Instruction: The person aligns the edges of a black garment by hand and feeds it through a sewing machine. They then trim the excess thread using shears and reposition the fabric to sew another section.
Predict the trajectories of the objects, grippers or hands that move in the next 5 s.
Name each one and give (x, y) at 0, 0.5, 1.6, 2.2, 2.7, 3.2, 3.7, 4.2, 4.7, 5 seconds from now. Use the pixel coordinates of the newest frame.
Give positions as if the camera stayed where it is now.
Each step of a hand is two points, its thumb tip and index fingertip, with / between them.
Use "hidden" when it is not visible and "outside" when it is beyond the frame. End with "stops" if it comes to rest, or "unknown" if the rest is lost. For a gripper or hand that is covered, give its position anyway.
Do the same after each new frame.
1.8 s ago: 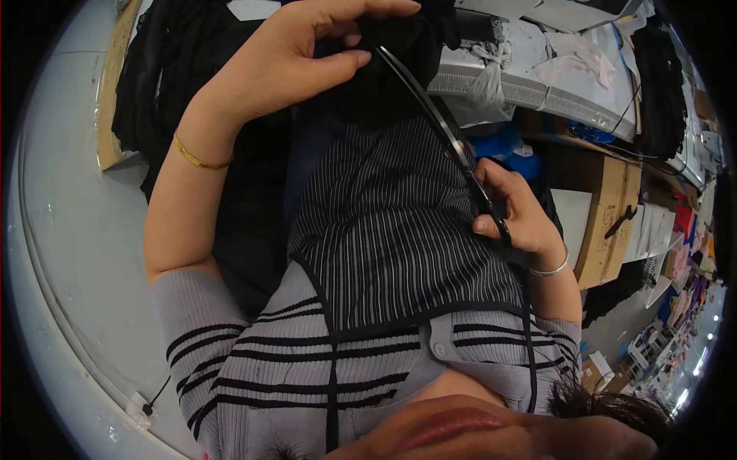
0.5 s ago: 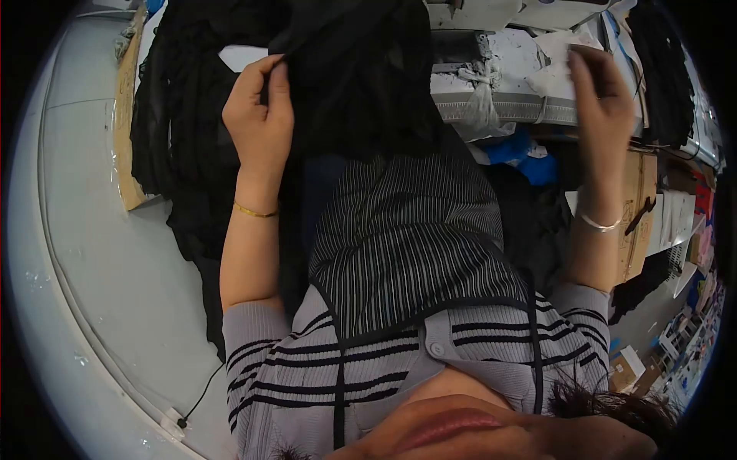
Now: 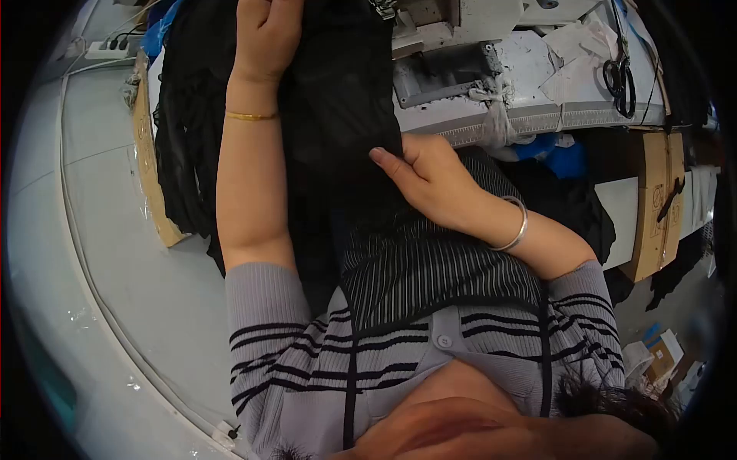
black garment: (340, 109) (348, 106) (379, 94) (389, 85) (377, 105) (375, 112) (385, 105) (405, 98) (373, 106) (366, 125)
left hand: (305, 1)/(302, 0) (308, 83)/(283, 78) (315, 62)/(321, 53) (397, 104)/(398, 105) (352, 37)/(363, 26) (358, 45)/(367, 33) (344, 50)/(355, 36) (395, 84)/(414, 73) (333, 90)/(341, 78) (281, 134)/(284, 120)
right hand: (368, 155)/(378, 152) (405, 90)/(400, 78) (415, 105)/(419, 90) (424, 123)/(414, 81) (394, 85)/(402, 81) (404, 95)/(405, 50) (418, 113)/(419, 53) (419, 117)/(421, 69) (400, 123)/(409, 120) (424, 160)/(428, 155)

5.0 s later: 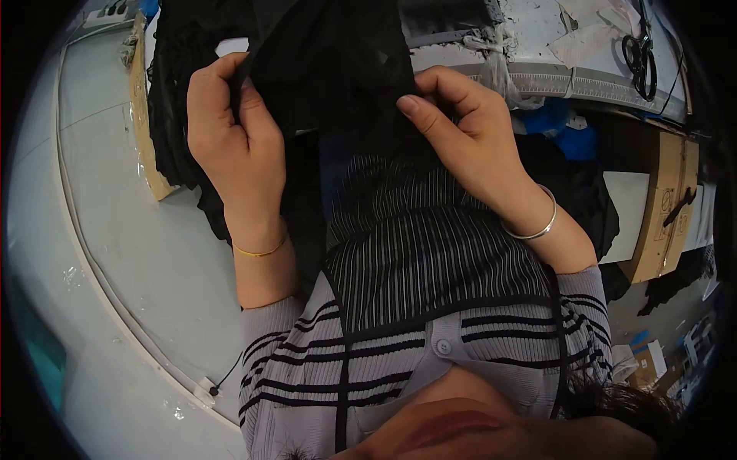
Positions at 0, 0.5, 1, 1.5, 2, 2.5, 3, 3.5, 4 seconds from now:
black garment: (334, 63) (377, 123) (384, 142) (322, 38) (317, 29) (321, 18) (340, 7) outside (364, 0)
left hand: (242, 75)/(246, 61) (359, 172)/(393, 160) (392, 178)/(416, 180) outside (245, 80)/(216, 60) (362, 114)/(361, 107) (288, 13)/(289, 8) (337, 53)/(346, 28) (321, 6)/outside
right hand: (400, 104)/(408, 101) (419, 166)/(415, 148) (429, 195)/(420, 183) (409, 142)/(408, 120) (388, 49)/(388, 29) (408, 81)/(405, 21) (392, 49)/(391, 10) (397, 66)/(377, 9) (394, 54)/(400, 4)

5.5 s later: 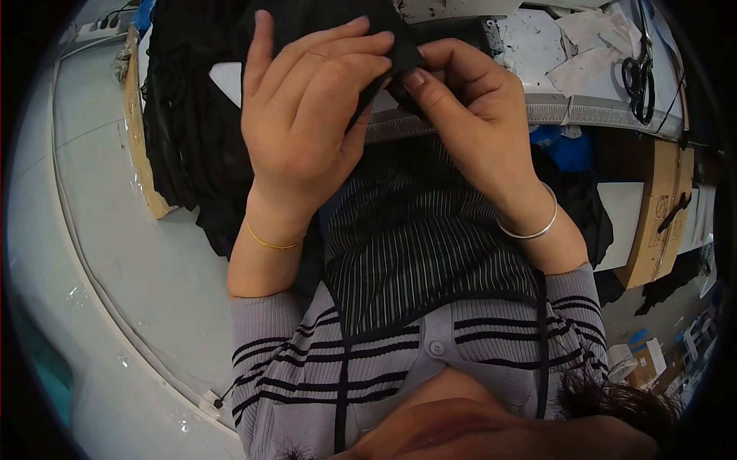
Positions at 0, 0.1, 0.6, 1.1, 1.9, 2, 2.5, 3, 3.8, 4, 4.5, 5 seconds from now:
black garment: (317, 17) (310, 12) (315, 38) (379, 40) (236, 18) (288, 107) (314, 35) (400, 69) (517, 189) (443, 232) (294, 260) (297, 244)
black garment: hidden hidden hidden hidden hidden hidden (186, 121) (186, 121) (186, 121) (190, 123) (201, 128) (210, 132)
left hand: (366, 62)/(387, 55) (359, 57)/(380, 49) (350, 30)/(363, 24) (351, 41)/(370, 42) (308, 37)/(323, 25) (288, 17)/(301, 4) (374, 243)/(377, 206) (291, 94)/(271, 69) (289, 299)/(267, 269) (294, 347)/(286, 348) (263, 357)/(264, 358) (176, 248)/(172, 245)
right hand: (403, 76)/(399, 65) (397, 68)/(393, 59) (406, 62)/(374, 28) (406, 60)/(416, 28) (403, 51)/(372, 2) (404, 50)/(363, 6) (317, 140)/(313, 120) (445, 32)/(423, 42) unknown

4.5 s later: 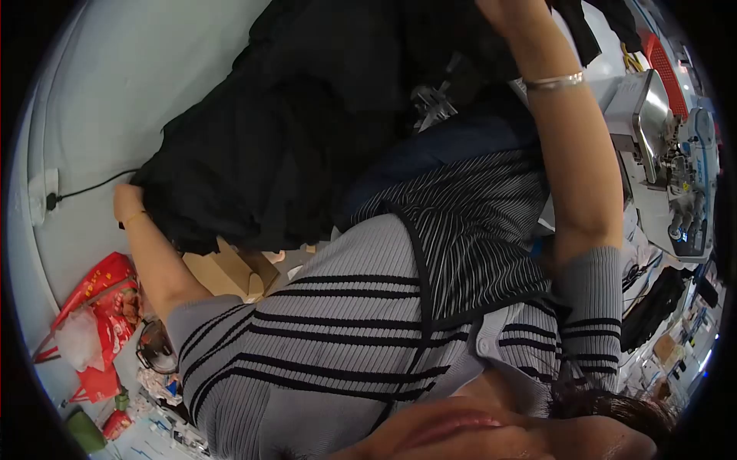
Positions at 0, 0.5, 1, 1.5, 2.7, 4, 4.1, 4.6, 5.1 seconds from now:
black garment: (299, 127) (350, 128) stops
black garment: (517, 1) (501, 5) (527, 2) (556, 22) outside (562, 148) (548, 145) (542, 123) (572, 160)
left hand: (133, 188)/(132, 191) outside outside (566, 4)/outside outside (603, 97)/(614, 86) (593, 88)/(601, 75) (599, 81)/(602, 74) (589, 100)/(593, 95)
right hand: outside (590, 25)/(579, 27) (598, 29)/(584, 30) (609, 36)/(589, 32) (606, 34)/(593, 34) (531, 261)/(530, 263) (519, 250)/(522, 249) (544, 176)/(545, 180) (593, 204)/(591, 205)

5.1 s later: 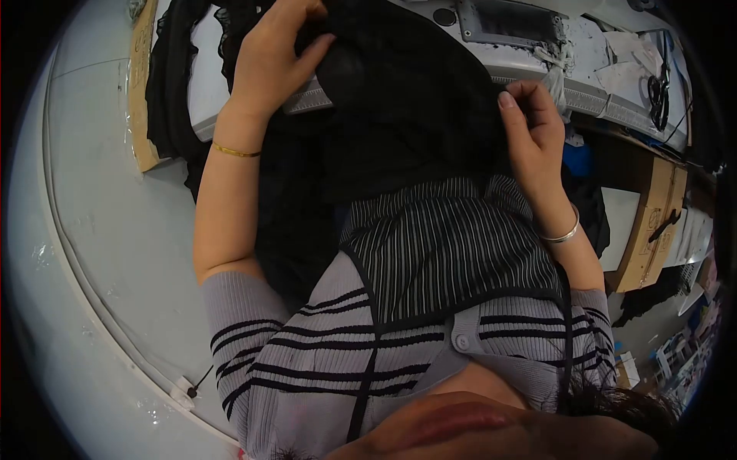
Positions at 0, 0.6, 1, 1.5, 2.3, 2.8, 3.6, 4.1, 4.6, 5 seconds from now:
black garment: (403, 109) (385, 121) (388, 164) (420, 139) (418, 146) (392, 134) (416, 88) (413, 87) outside outside
black fabric panel: (590, 213) (590, 213) (590, 213) (590, 213) (590, 213) (590, 213) (590, 213) (590, 213) (575, 230) (575, 229)
left hand: (337, 38)/(326, 35) (329, 131)/(306, 128) (357, 107)/(375, 95) (396, 109)/(384, 91) (408, 109)/(423, 90) (359, 14)/(379, 7) (423, 0)/outside outside (535, 68)/(532, 44) (579, 149)/(591, 144)
right hand: (498, 103)/(501, 102) (415, 121)/(421, 124) (433, 165)/(417, 127) (487, 130)/(467, 120) (487, 136)/(461, 133) (461, 86)/(434, 74) (487, 34)/outside (545, 43)/(567, 0) (562, 237)/(577, 233) (549, 240)/(558, 239)

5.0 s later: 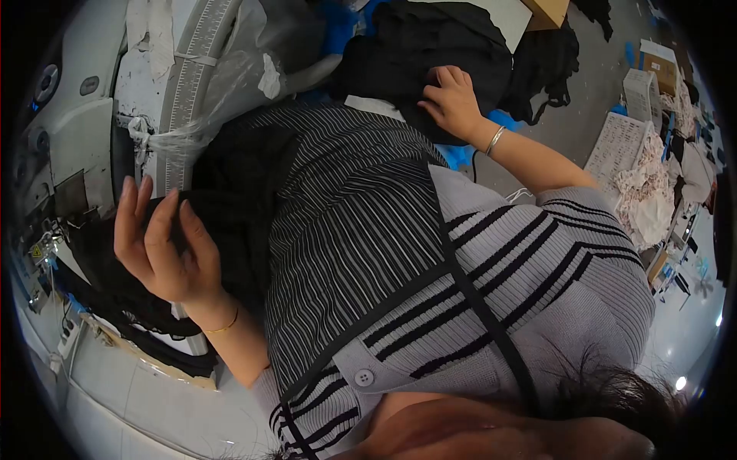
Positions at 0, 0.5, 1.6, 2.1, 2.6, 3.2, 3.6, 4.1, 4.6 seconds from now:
black fabric panel: (420, 63) (441, 143) (187, 373) (162, 336) (134, 281) (124, 280) (120, 280) (127, 287) (126, 275)
left hand: (174, 197)/(163, 188) (395, 175)/(377, 161) (180, 425)/(173, 423) (128, 340)/(116, 336) (81, 265)/(68, 260) (85, 268)/(79, 270) (80, 264)/(77, 270) (77, 264)/(67, 262) (91, 245)/(64, 238)
right hand: (423, 101)/(427, 89) (472, 129)/(457, 115) (201, 453)/(191, 427) (139, 326)/(142, 317) (100, 243)/(104, 232) (120, 254)/(129, 240) (116, 251)/(127, 236) (117, 255)/(128, 239) (118, 241)/(128, 228)

